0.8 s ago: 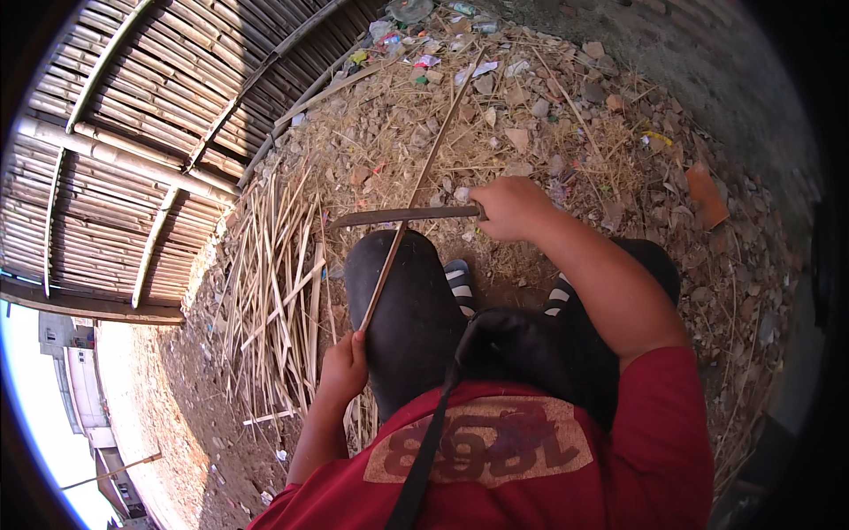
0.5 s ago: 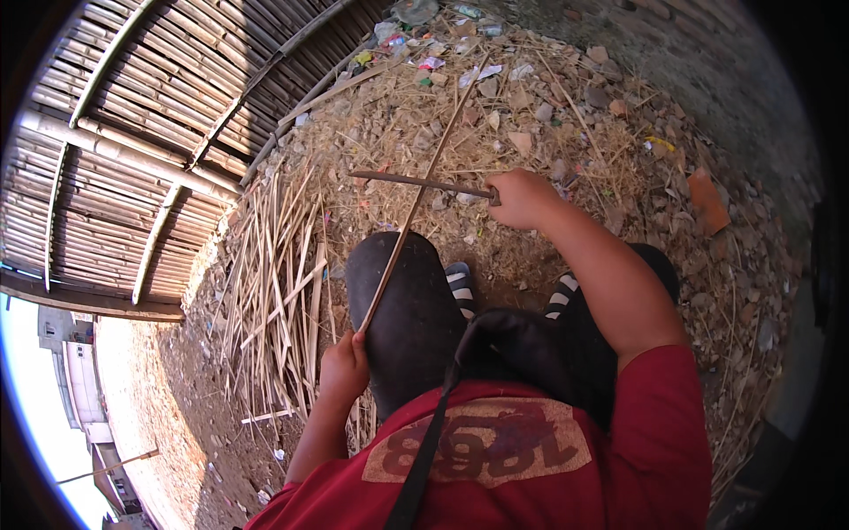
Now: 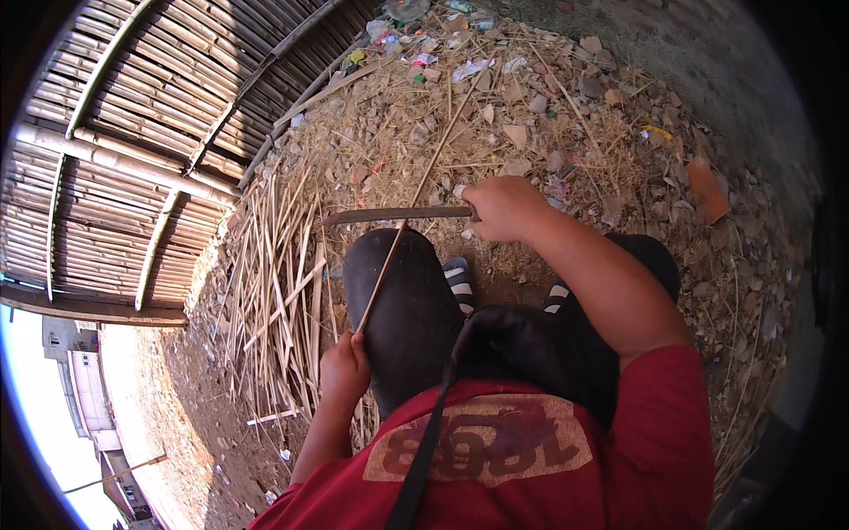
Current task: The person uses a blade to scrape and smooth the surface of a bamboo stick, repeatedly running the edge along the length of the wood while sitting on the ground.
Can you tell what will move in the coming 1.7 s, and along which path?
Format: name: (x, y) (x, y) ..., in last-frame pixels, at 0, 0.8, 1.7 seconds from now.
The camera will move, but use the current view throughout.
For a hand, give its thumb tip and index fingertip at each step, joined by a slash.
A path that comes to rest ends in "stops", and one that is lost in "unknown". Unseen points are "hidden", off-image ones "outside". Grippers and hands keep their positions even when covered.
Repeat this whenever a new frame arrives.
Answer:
long metal knife: (405, 213) (407, 239) (435, 167)
thin bamboo stick: (409, 212) (420, 223) (426, 210)
right hand: (486, 221)/(484, 210) (487, 223)/(483, 210) (503, 191)/(511, 179)

